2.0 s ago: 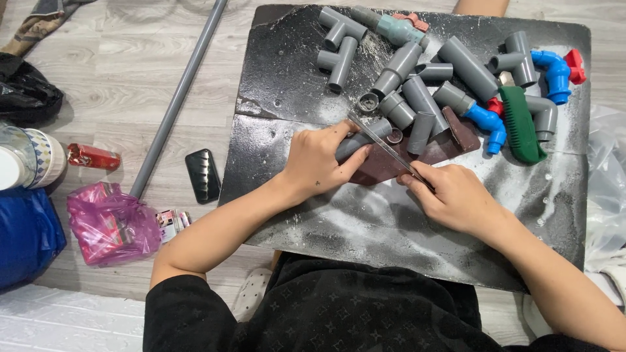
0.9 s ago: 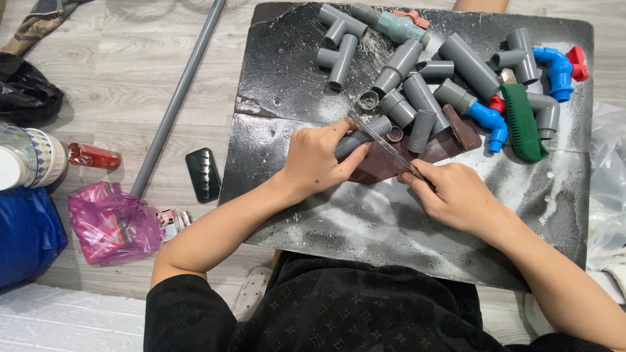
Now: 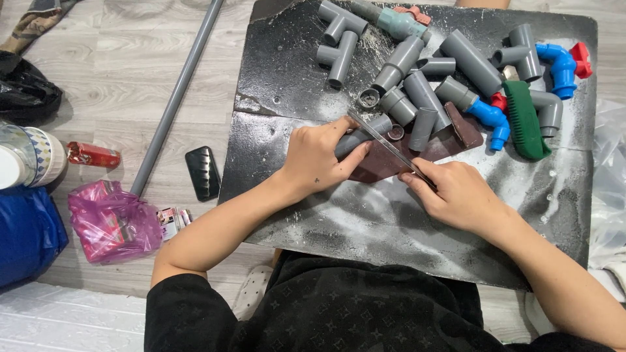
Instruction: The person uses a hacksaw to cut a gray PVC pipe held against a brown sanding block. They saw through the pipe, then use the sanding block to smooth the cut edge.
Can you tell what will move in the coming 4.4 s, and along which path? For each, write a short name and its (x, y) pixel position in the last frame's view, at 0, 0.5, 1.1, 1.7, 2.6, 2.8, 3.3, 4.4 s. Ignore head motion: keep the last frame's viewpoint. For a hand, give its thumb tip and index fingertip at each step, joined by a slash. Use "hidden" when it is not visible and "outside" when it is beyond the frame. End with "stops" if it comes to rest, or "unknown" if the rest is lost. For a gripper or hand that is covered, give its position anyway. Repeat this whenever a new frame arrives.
thin metal hacksaw blade: (389, 147) (388, 147) (388, 147) (388, 148) (388, 148) (387, 148) (386, 149) (402, 151)

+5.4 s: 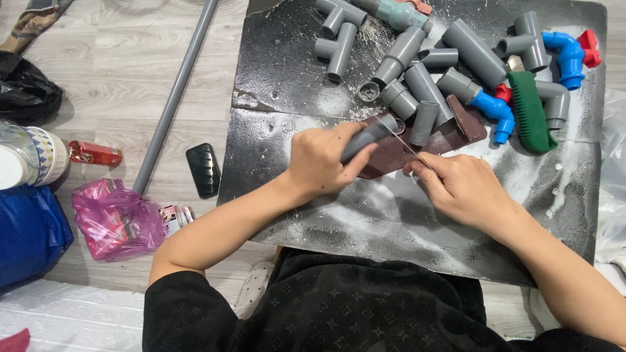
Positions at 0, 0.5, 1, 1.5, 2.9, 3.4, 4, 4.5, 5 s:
short gray PVC pipe: (367, 137) (359, 133) (360, 128) (365, 133) (358, 127) (364, 135) (368, 138) (359, 129) (361, 132)
left hand: (370, 145)/(362, 128) (366, 140)/(354, 121) (365, 137)/(355, 117) (369, 142)/(361, 122) (364, 136)/(353, 117) (369, 144)/(362, 126) (373, 147)/(364, 127) (366, 138)/(355, 117) (366, 142)/(357, 122)

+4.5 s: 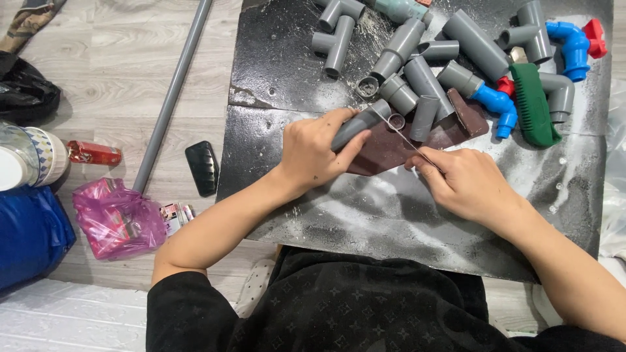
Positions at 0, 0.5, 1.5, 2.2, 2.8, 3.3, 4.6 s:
left hand: (365, 134)/(354, 113) (365, 138)/(356, 118) (366, 136)/(355, 119) (364, 135)/(353, 118) (369, 138)/(357, 120) (369, 141)/(361, 124) (369, 136)/(360, 116)
right hand: (416, 156)/(435, 181) (415, 156)/(432, 181) (417, 156)/(432, 179) (417, 157)/(432, 180) (415, 157)/(432, 181) (421, 166)/(415, 167) (426, 166)/(412, 165)

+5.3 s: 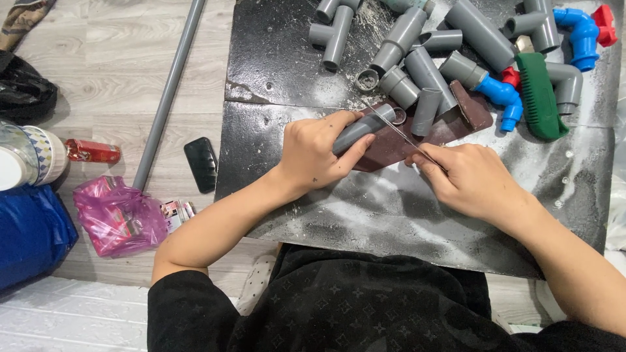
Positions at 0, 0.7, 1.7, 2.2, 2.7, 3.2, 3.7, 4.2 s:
right hand: (426, 164)/(414, 162) (425, 164)/(416, 164) (424, 156)/(423, 174) (424, 158)/(420, 170) stops

